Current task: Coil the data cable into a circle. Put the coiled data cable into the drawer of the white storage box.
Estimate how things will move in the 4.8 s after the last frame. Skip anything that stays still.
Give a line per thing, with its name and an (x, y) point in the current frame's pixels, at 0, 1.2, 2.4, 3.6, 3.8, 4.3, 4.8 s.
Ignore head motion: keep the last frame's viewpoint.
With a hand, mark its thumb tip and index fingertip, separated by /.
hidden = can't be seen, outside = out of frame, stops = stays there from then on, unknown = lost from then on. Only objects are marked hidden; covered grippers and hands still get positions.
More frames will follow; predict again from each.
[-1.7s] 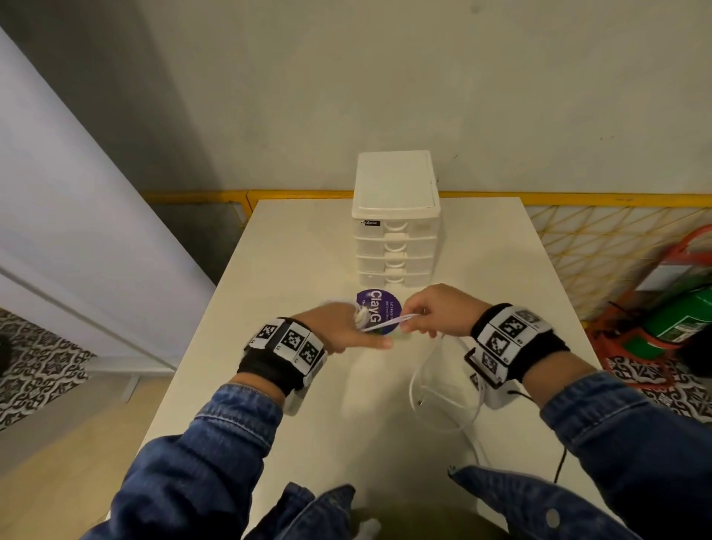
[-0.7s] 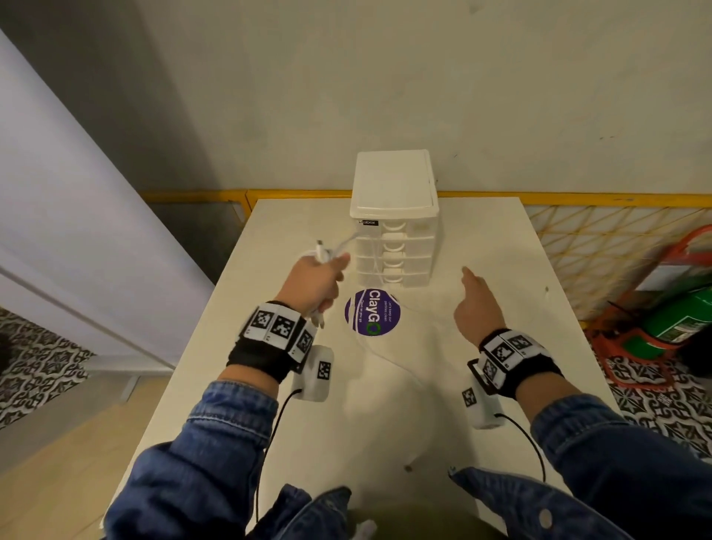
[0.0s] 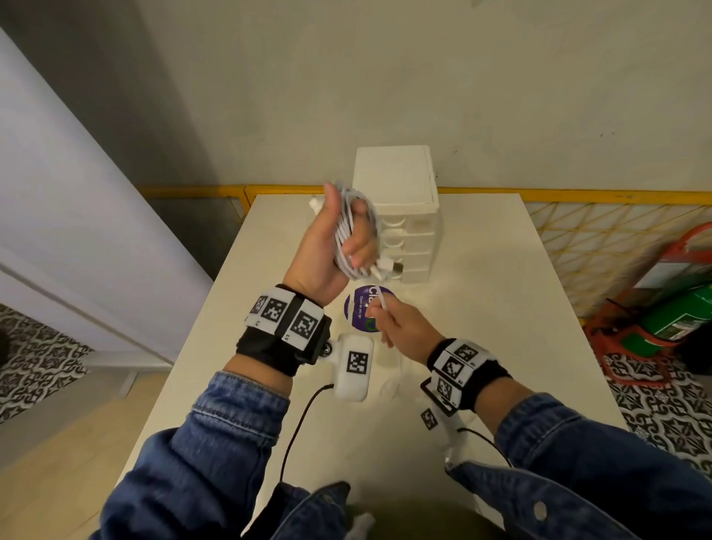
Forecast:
white data cable: (356, 234) (384, 282) (297, 226) (393, 292) (386, 302) (397, 292) (398, 278)
left hand: (336, 182)/(371, 215) (409, 274)/(396, 302) (268, 172)/(287, 200) (416, 311)/(401, 317) (422, 263)/(405, 306) (405, 242)/(404, 278) (397, 262)/(391, 242)
right hand: (375, 308)/(371, 315) (417, 247)/(405, 233) (398, 299)/(391, 301) (412, 248)/(386, 263) (403, 255)/(391, 224) (386, 266)/(396, 253) (413, 244)/(412, 272)

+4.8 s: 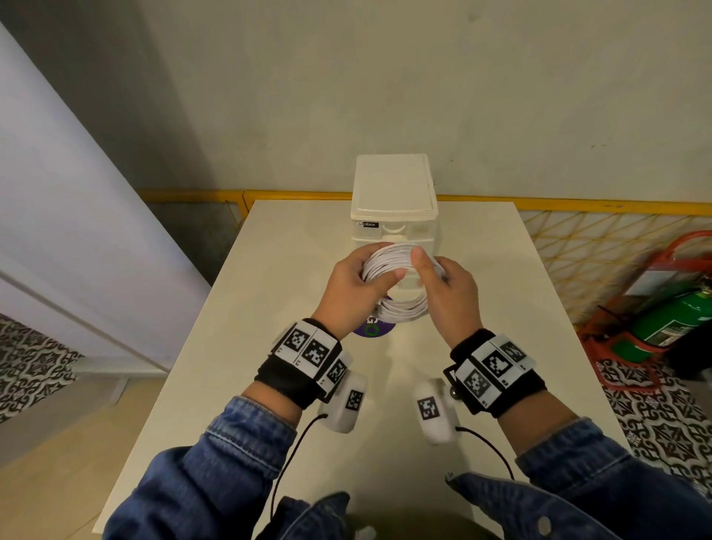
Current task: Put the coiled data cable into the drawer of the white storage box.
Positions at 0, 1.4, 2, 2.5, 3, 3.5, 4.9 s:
white data cable: (400, 283) (374, 263) (377, 195) (381, 202) (379, 201) (378, 203) (390, 285)
left hand: (401, 267)/(394, 247) (384, 248)/(383, 231) (379, 173)/(379, 173) (389, 180)/(386, 192) (386, 181)/(382, 188) (385, 179)/(374, 187) (390, 266)/(390, 269)
right hand: (416, 250)/(415, 277) (400, 229)/(386, 239) (398, 269)/(393, 272) (393, 263)/(390, 272) (389, 272)/(390, 283) (389, 310)/(391, 319) (411, 275)/(413, 272)

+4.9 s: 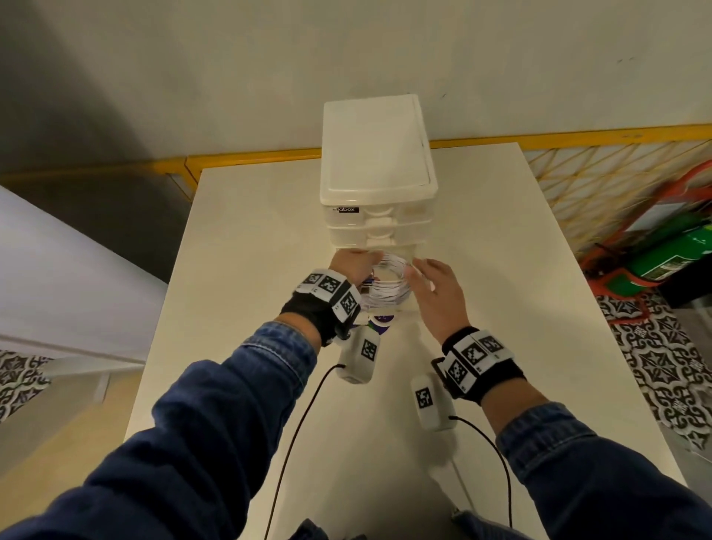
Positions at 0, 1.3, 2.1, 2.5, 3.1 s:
white data cable: (385, 283) (382, 274) (377, 259) (377, 259) hidden
translucent plastic drawer: (387, 294) (387, 294) (378, 276) (380, 262) (379, 263)
left hand: (382, 255)/(382, 258) (362, 256)/(360, 262) (359, 179)/(330, 167) (358, 179)/(331, 176) (356, 180)/(327, 176)
right hand: (409, 269)/(411, 260) (381, 306)/(393, 262) (397, 296)/(404, 259) (395, 271)/(437, 219) (392, 247)/(418, 217)

